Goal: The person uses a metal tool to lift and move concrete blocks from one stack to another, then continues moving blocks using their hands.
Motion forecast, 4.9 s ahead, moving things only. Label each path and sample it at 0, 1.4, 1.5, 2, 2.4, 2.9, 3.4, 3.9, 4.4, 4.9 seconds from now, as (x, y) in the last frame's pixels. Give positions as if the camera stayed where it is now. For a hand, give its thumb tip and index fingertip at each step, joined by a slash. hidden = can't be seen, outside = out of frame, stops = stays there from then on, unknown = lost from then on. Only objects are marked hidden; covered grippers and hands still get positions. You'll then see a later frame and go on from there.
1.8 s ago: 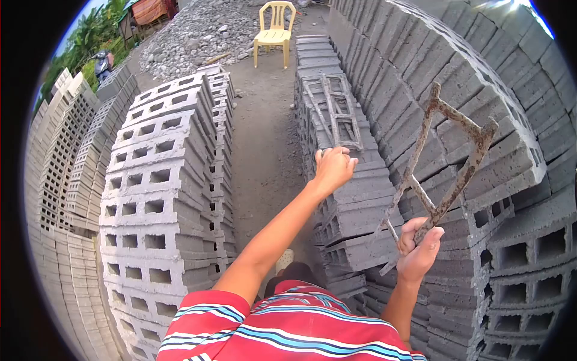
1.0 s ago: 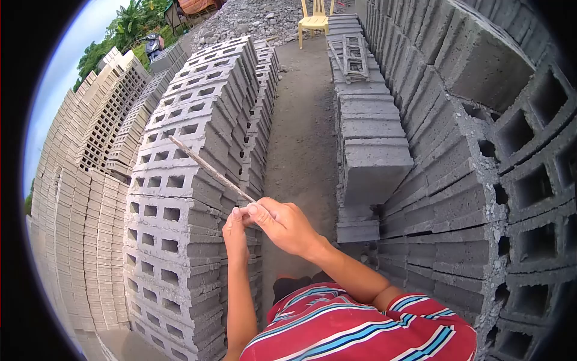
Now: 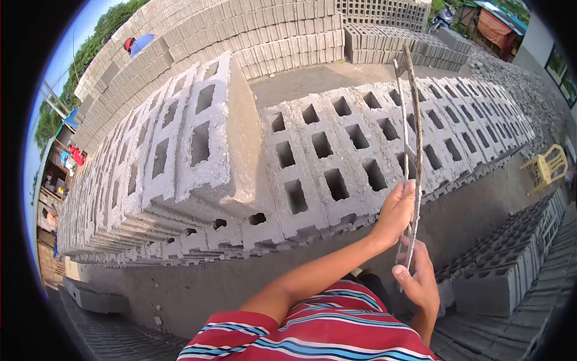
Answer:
ladder-shaped metal frame tool: (410, 153) (345, 146) stops
gray hollow concrete block: (225, 135) (226, 130) (227, 127) (223, 127) (224, 132) (223, 133) (218, 131) (214, 126) (210, 127) (212, 131)
left hand: (412, 184)/(418, 195) (195, 211)/(189, 166) (196, 210)/(192, 164) (190, 200)/(191, 172) (190, 205)/(190, 169) (205, 197)/(189, 172) (201, 190)/(186, 170) (201, 189)/(186, 170) (201, 189)/(185, 171) (201, 193)/(190, 171)
right hand: (397, 265)/(404, 240) (219, 197)/(248, 165) (216, 196)/(246, 167) (216, 195)/(248, 171) (214, 193)/(246, 168) (207, 185)/(242, 169) (207, 182)/(241, 168) (209, 181)/(244, 168) (212, 180)/(243, 168) (212, 180)/(241, 171)

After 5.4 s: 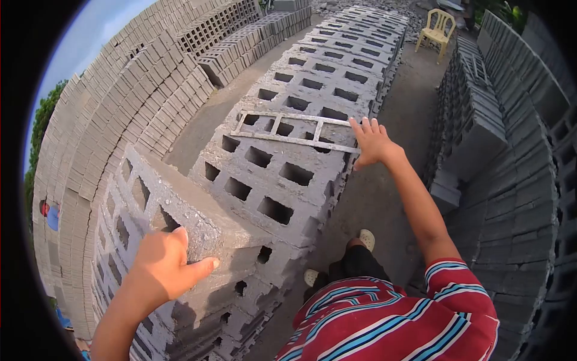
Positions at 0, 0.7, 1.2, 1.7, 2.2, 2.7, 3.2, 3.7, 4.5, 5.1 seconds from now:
ladder-shaped metal frame tool: (293, 129) (338, 81) (375, 5) (428, 13) (431, 21) (413, 24) (416, 29) (408, 26) (413, 14) (405, 35)
gray hollow concrete block: (180, 212) (293, 47) hidden hidden hidden hidden hidden hidden hidden hidden
left hand: (213, 268)/(174, 263) (356, 78)/(332, 97) (418, 18)/(396, 14) (436, 17)/(425, 15) (412, 18)/(402, 17) (410, 22)/(402, 19) (408, 21)/(403, 17) (409, 21)/(401, 19) (406, 24)/(399, 20) (410, 16)/(402, 13)
right hand: (354, 165)/(353, 120) (404, 105)/(383, 106) (420, 32)/(411, 25) (437, 26)/(437, 24) (438, 30)/(440, 31) (428, 32)/(428, 32) (430, 35)/(430, 37) (427, 33)/(423, 34) (429, 22)/(420, 19) (416, 43)/(418, 39)

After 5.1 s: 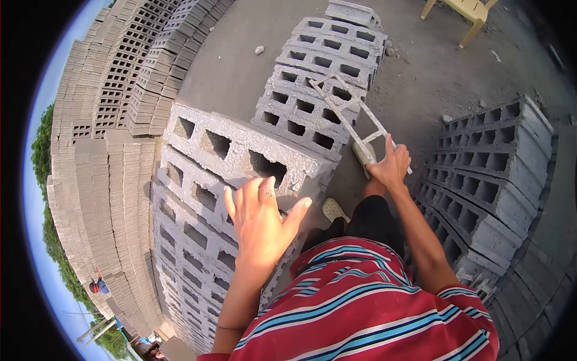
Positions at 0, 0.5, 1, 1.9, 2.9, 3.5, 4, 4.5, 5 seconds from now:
ladder-shaped metal frame tool: (352, 113) (335, 87) (332, 89) (332, 89) (333, 89) (343, 82) (347, 122) (378, 181) (396, 256)
gray hollow concrete block: (242, 152) (244, 150) (243, 158) (247, 142) (272, 133) (263, 131) (252, 140) (295, 146) (295, 141)
left hand: (302, 205)/(269, 181) (306, 191)/(284, 181) (305, 190)/(286, 182) (303, 150)/(276, 150) (327, 153)/(303, 147) (324, 151)/(296, 153) (327, 152)/(293, 156) (331, 163)/(301, 152) (324, 165)/(303, 145)
right hand: (372, 162)/(389, 133) (352, 120)/(363, 97) (323, 151)/(318, 162) (333, 120)/(330, 146) (354, 121)/(366, 98) (373, 141)/(376, 119) (365, 186)/(380, 162) (368, 242)/(390, 224) (367, 300)/(388, 282)

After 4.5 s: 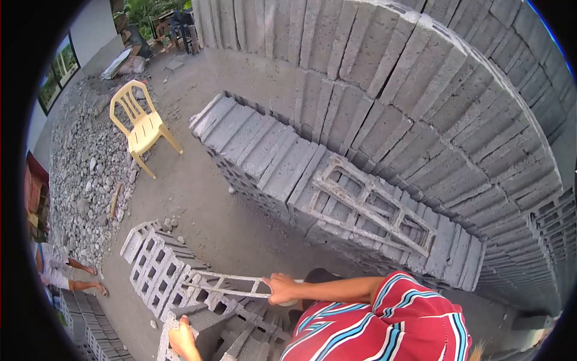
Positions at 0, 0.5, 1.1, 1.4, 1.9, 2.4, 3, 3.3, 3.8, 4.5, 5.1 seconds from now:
ladder-shaped metal frame tool: (225, 284) (279, 277) (210, 293) (189, 280) (201, 302) (195, 302) (185, 298) (183, 294) (186, 299) (179, 292) (188, 295)
gray hollow concrete block: (194, 332) (197, 337) (177, 358) (169, 352) (168, 328) (170, 322) (168, 326) (168, 327) (169, 326) (166, 322) (166, 339)
left hand: (185, 318)/(183, 331) (187, 322)/(180, 328) (183, 320)/(186, 334) (184, 316)/(190, 338) (188, 324)/(188, 337) (175, 329)/(175, 339) (165, 336)/(165, 337) (164, 336)/(165, 338) (164, 336)/(164, 336) (169, 329)/(169, 335) (188, 326)/(187, 336)
right hand: (274, 299)/(265, 277) (333, 300)/(323, 278) (276, 300)/(252, 286) (234, 296)/(223, 283) (238, 304)/(227, 302) (230, 302)/(218, 302) (219, 304)/(208, 307) (221, 307)/(209, 310) (218, 304)/(207, 305) (212, 301)/(201, 280) (187, 302)/(178, 291)

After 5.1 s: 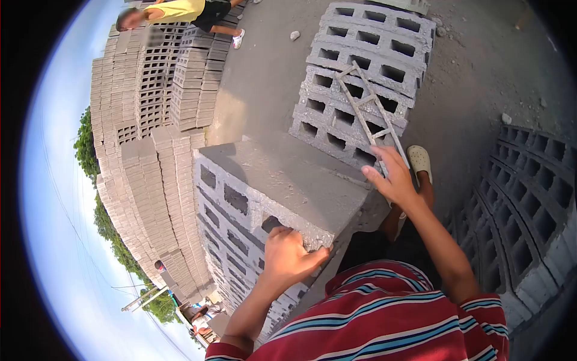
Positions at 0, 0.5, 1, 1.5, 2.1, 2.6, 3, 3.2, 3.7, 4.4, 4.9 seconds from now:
gray hollow concrete block: (279, 194) (257, 190) (267, 199) (262, 217) outside hidden hidden hidden hidden hidden hidden
left hand: (325, 249)/(307, 240) (325, 256)/(307, 234) (211, 171)/(199, 161) (198, 179)/(197, 172) (136, 231)/(141, 201) unknown
right hand: (364, 181)/(375, 148) (322, 252)/(338, 208) (327, 252)/(338, 211) (317, 272)/(340, 234) unknown

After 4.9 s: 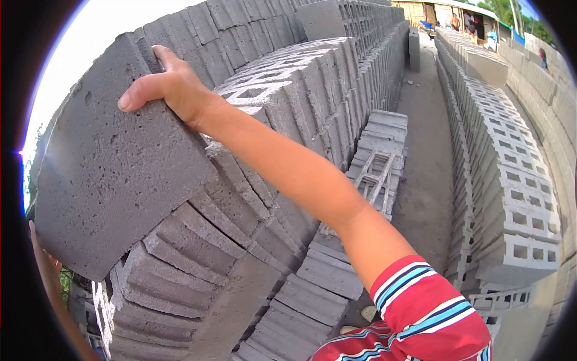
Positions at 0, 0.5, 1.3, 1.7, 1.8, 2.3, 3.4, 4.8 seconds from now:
gray hollow concrete block: (113, 162) (115, 168) (122, 165) (127, 201) (121, 196) (85, 212) (71, 249) (102, 310)
left hand: (50, 206)/(59, 217) (51, 208)/(61, 220) (53, 206)/(67, 209) (44, 214)/(61, 212) (40, 215)/(57, 210) unknown
right hand: (132, 103)/(157, 56) (130, 106)/(169, 57) (127, 90)/(123, 94) (151, 106)/(152, 96) (147, 113)/(145, 99) (55, 202)/(73, 129) unknown

